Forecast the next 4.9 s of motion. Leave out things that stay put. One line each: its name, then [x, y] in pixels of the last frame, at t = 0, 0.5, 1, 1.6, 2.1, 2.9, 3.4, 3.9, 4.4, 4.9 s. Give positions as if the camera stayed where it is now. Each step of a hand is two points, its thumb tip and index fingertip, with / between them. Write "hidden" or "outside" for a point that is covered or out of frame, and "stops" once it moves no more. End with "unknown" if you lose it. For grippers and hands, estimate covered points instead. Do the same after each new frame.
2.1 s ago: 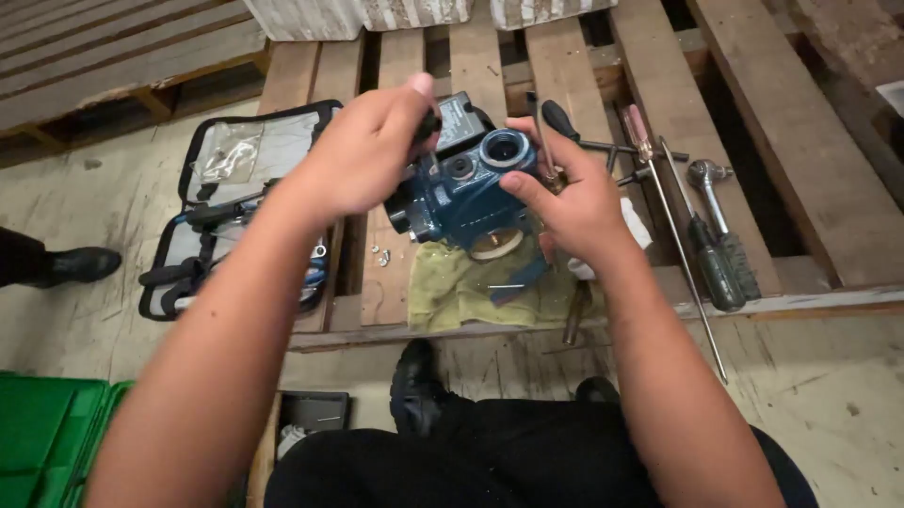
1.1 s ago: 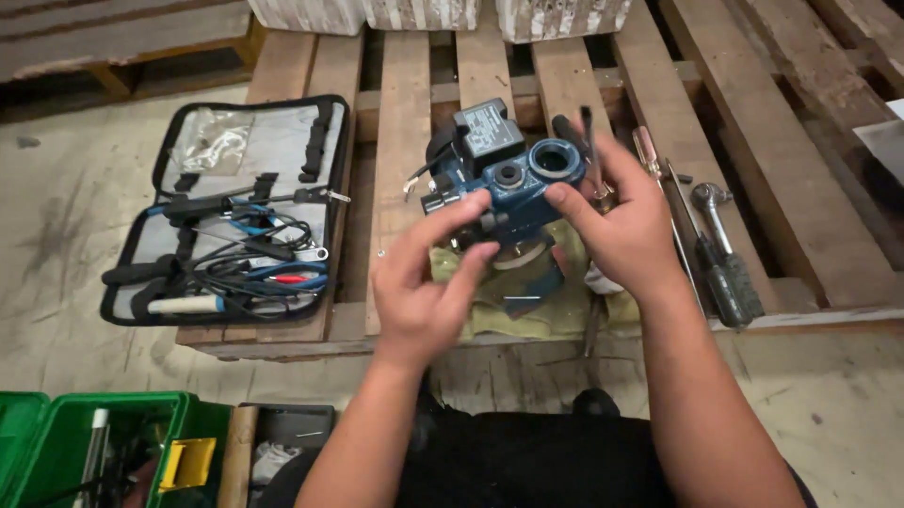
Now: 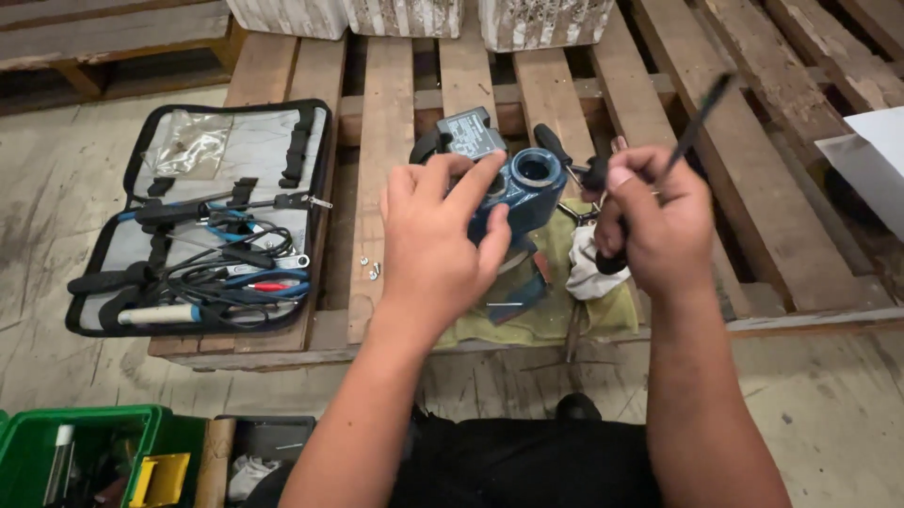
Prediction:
flathead screwdriver with dark amber handle: [658, 179] [688, 171] [558, 241] [530, 310] [427, 318] [479, 294] [488, 275] stops
small black plug cap: [596, 174] [619, 166] [543, 215] [421, 293] [288, 300] [415, 290] [398, 264] [417, 247] stops
thin metal pin: [504, 303] [504, 303] hidden hidden hidden hidden hidden [545, 185] [524, 191] [523, 194]
left hand: [501, 206]/[503, 159] [501, 203]/[500, 188] [521, 278]/[520, 231] [475, 295]/[443, 290] [354, 300]/[313, 300] [423, 309]/[415, 286] [401, 289]/[401, 267] [469, 252]/[428, 242] stops
right hand: [613, 174]/[611, 180] [642, 164]/[642, 168] [526, 256]/[518, 248] [574, 339]/[526, 294] [518, 343]/[497, 308] [499, 319]/[503, 315] [496, 315]/[498, 305] [571, 185]/[572, 184] [544, 194]/[542, 189] [533, 193]/[544, 195]

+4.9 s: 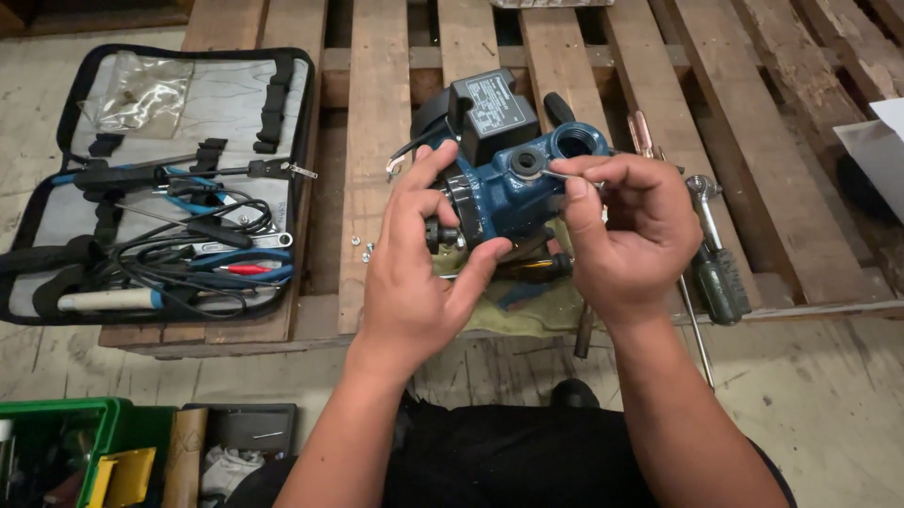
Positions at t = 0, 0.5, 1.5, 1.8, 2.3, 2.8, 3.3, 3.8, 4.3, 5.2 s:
thin metal pin: [568, 176] [564, 179] [555, 183] [549, 187] [556, 184] [548, 180] [540, 181] [550, 180] [570, 173] [568, 172]
right hand: [579, 176]/[591, 178] [575, 180]/[593, 181] [571, 194]/[593, 196] [563, 197]/[584, 199] [571, 190]/[591, 190] [564, 183]/[583, 177] [555, 186]/[570, 181] [568, 182]/[579, 175] [585, 171]/[606, 171] [583, 171]/[605, 172]

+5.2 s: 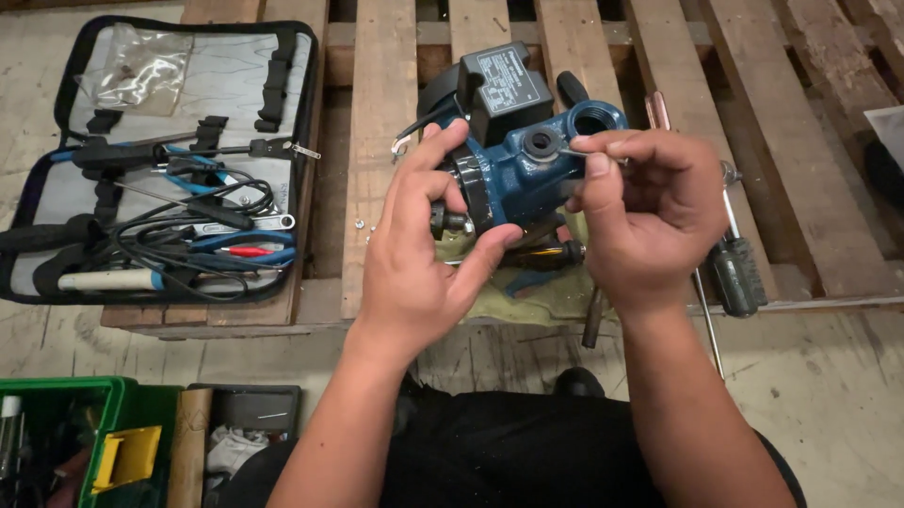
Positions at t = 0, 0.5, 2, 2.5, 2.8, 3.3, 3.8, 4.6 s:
thin metal pin: [583, 154] [580, 160] [573, 165] [549, 164] [546, 169] [570, 169] [567, 170] [544, 165]
right hand: [599, 153]/[624, 155] [597, 161]/[618, 161] [591, 165]/[608, 164] [562, 173]/[579, 167] [558, 177]/[568, 172] [587, 166]/[609, 164] [578, 169]/[602, 165] [562, 177]/[574, 174]

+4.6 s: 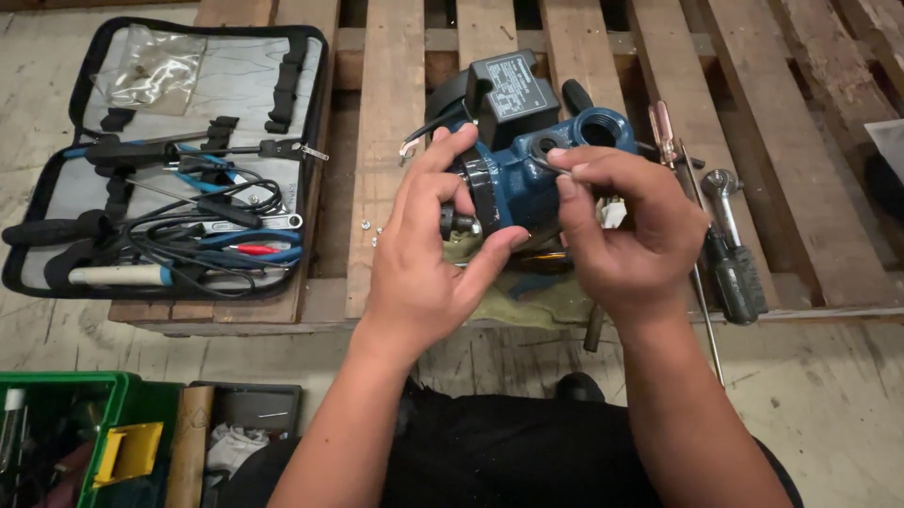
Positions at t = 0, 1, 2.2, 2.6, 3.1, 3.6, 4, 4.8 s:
thin metal pin: [552, 168] [555, 170] [573, 166] [589, 161] [589, 166] [587, 165] [579, 169] [556, 169]
right hand: [569, 181]/[582, 177] [569, 181]/[578, 175] [595, 168]/[608, 162] [611, 164]/[623, 160] [605, 166]/[622, 162] [605, 165]/[622, 162] [596, 171]/[614, 166] [573, 179]/[580, 174]

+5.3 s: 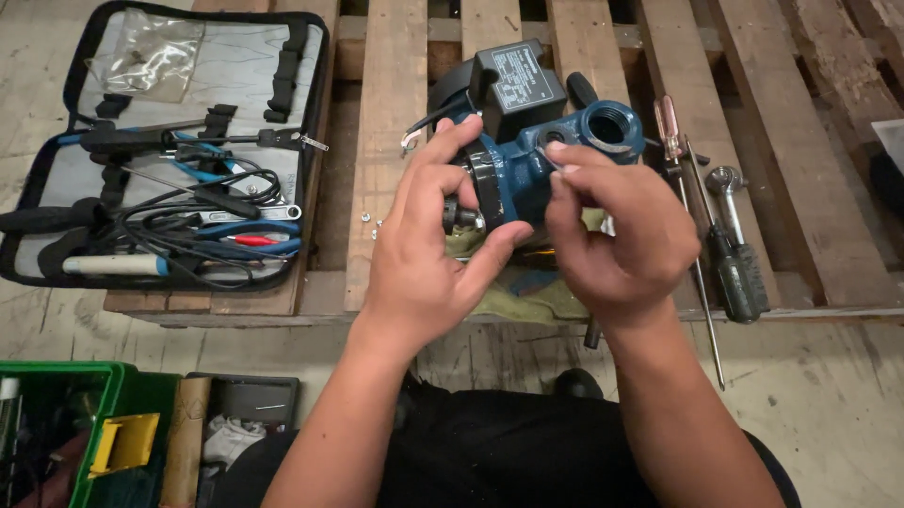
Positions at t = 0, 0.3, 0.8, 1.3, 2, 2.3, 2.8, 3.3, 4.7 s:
thin metal pin: [551, 162] [552, 161] [585, 167] [581, 167] [577, 167] [592, 159] stops
right hand: [561, 177]/[564, 173] [565, 175]/[568, 174] [608, 169]/[624, 169] [597, 170]/[615, 169] [590, 175]/[608, 170] [612, 160]/[627, 161] [610, 158]/[628, 160] [615, 157]/[629, 156] [613, 161]/[623, 161]

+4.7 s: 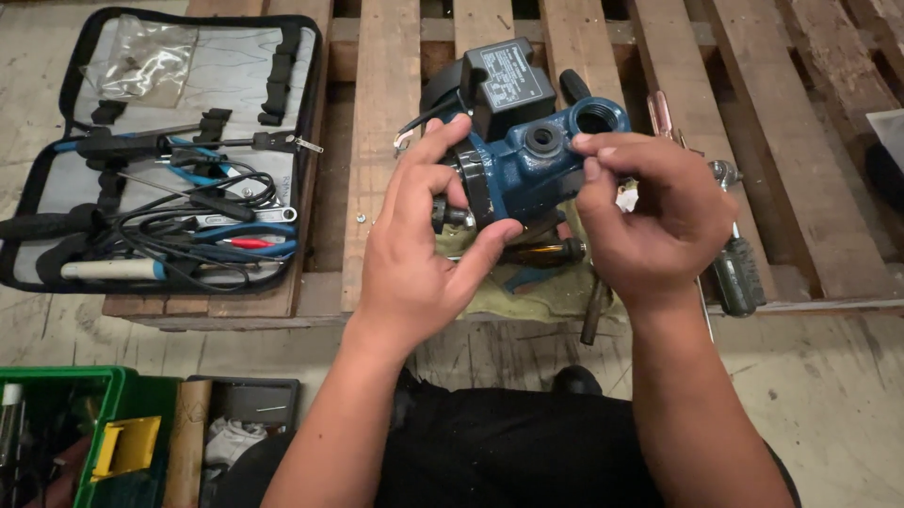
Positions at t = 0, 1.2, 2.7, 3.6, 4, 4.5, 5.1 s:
small black plug cap: [445, 214] [447, 215] [446, 215] [444, 215] [428, 205] stops
thin metal pin: [585, 155] [572, 161] [551, 160] [605, 142] [510, 202] hidden hidden
left hand: [511, 224]/[460, 212] [514, 226]/[460, 212] [511, 227]/[460, 216] [512, 227]/[458, 215] [504, 225]/[444, 192] stops
right hand: [599, 158]/[608, 158] [586, 170]/[603, 166] [566, 169]/[573, 167] [636, 137]/[653, 142] [529, 199]/[523, 182] [506, 180]/[500, 160] [509, 180]/[502, 168]

